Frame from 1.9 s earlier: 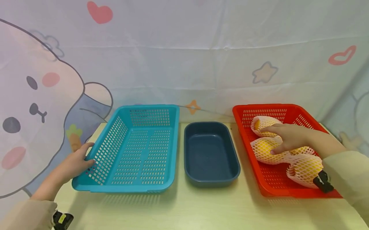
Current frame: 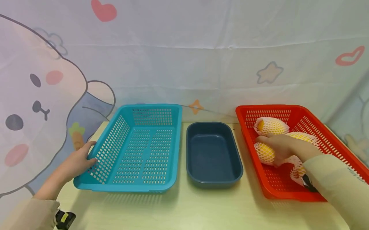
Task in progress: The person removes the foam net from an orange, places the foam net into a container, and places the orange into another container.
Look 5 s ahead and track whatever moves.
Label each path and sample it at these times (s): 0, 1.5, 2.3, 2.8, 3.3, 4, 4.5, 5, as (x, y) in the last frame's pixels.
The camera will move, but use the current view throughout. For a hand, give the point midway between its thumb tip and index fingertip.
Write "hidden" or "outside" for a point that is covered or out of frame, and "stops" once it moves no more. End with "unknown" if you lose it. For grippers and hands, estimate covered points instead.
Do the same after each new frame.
orange: (269, 153) (270, 147) (271, 142) (271, 139) (272, 135) (268, 133) (262, 129) (255, 128)
white foam net: (270, 154) (271, 148) (271, 143) (271, 140) (271, 136) (267, 134) (261, 131) (255, 129)
right hand: (256, 152) (259, 147) (261, 143) (263, 140) (261, 137) (260, 134) (256, 130) (249, 130)

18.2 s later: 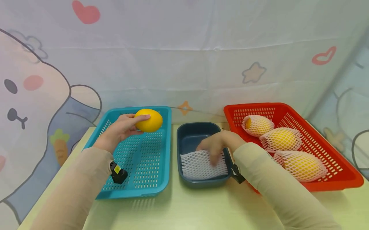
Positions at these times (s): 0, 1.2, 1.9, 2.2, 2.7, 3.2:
orange: (148, 121) (153, 140) (150, 145) stops
left hand: (147, 116) (153, 135) (152, 134) (152, 134) (141, 126) (117, 120)

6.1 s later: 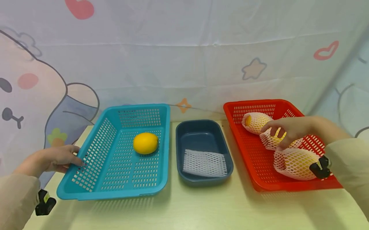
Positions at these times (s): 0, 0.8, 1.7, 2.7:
right hand: (262, 140) (275, 146) (281, 152) (289, 159)

